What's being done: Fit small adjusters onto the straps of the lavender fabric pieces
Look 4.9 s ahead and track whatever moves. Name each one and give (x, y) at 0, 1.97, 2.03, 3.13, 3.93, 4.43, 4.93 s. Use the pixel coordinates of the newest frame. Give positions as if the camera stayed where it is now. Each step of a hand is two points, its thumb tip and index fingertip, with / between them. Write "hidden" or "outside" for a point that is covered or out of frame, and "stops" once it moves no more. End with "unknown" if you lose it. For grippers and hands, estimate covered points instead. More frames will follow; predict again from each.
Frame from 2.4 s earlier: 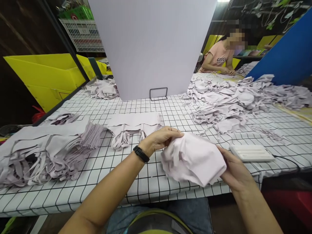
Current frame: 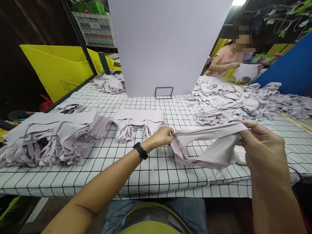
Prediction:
lavender strapped garment: (207, 146) (181, 156) (186, 165) (197, 160) outside (192, 156) (188, 151)
left hand: (177, 140)/(173, 140) (195, 139)/(191, 144) (207, 151)/(199, 156) (167, 133)/(166, 136) (169, 185)/(180, 179) (162, 135)/(165, 138) (202, 158)/(208, 154)
right hand: (233, 124)/(233, 124) (219, 165)/(210, 155) (216, 159)/(206, 151) (270, 156)/(256, 160) unknown

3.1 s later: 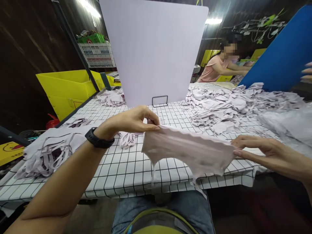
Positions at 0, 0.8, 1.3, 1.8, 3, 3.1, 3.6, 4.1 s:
lavender strapped garment: (188, 151) (226, 201) (190, 155) (187, 151) (181, 150) stops
left hand: (160, 131)/(160, 134) (165, 170)/(172, 163) (161, 138)/(164, 141) (199, 155)/(204, 152) (215, 167)/(219, 162) stops

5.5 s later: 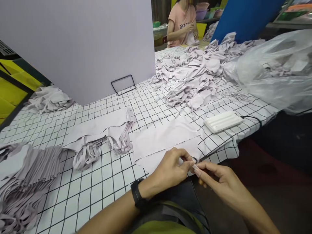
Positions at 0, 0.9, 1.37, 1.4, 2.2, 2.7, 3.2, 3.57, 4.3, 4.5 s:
lavender strapped garment: (165, 143) (161, 138) (158, 139) (158, 139) (160, 141) (166, 146) (161, 150) (161, 153) (159, 152) (160, 150)
left hand: (191, 163)/(192, 166) (179, 141)/(180, 144) (181, 140)/(181, 145) (182, 140)/(181, 146) (179, 142)/(180, 147) (154, 165)/(156, 164) (160, 174)/(157, 169) (160, 173)/(157, 169) (169, 201)/(175, 204) (166, 194)/(168, 201)
right hand: (193, 170)/(191, 175) (187, 140)/(189, 148) (185, 135)/(190, 146) (184, 135)/(190, 145) (183, 140)/(188, 148) (156, 193)/(157, 191) outside outside (174, 201)/(173, 199) (168, 200)/(168, 202)

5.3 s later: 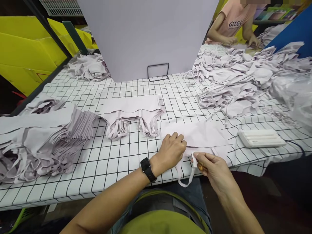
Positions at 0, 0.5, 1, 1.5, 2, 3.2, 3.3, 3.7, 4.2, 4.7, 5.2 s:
lavender strapped garment: (197, 140) (196, 138) (194, 137) (195, 137) (195, 137) (196, 139) (195, 138) (194, 141) (199, 138) (219, 142) (128, 135)
left hand: (182, 146)/(181, 149) (187, 144)/(184, 149) (185, 145)/(182, 150) (185, 144)/(182, 151) (185, 145)/(183, 150) (178, 148)/(178, 154) (176, 151)/(178, 154) (169, 127)/(170, 124) (165, 123)/(167, 122) (143, 115)/(151, 106) (74, 116)/(83, 114)
right hand: (192, 152)/(194, 160) (188, 143)/(193, 150) (187, 143)/(191, 149) (186, 142)/(192, 150) (184, 143)/(192, 153) (185, 150)/(192, 163) (192, 148)/(198, 162) (214, 121)/(217, 124) (238, 122)/(237, 119) unknown

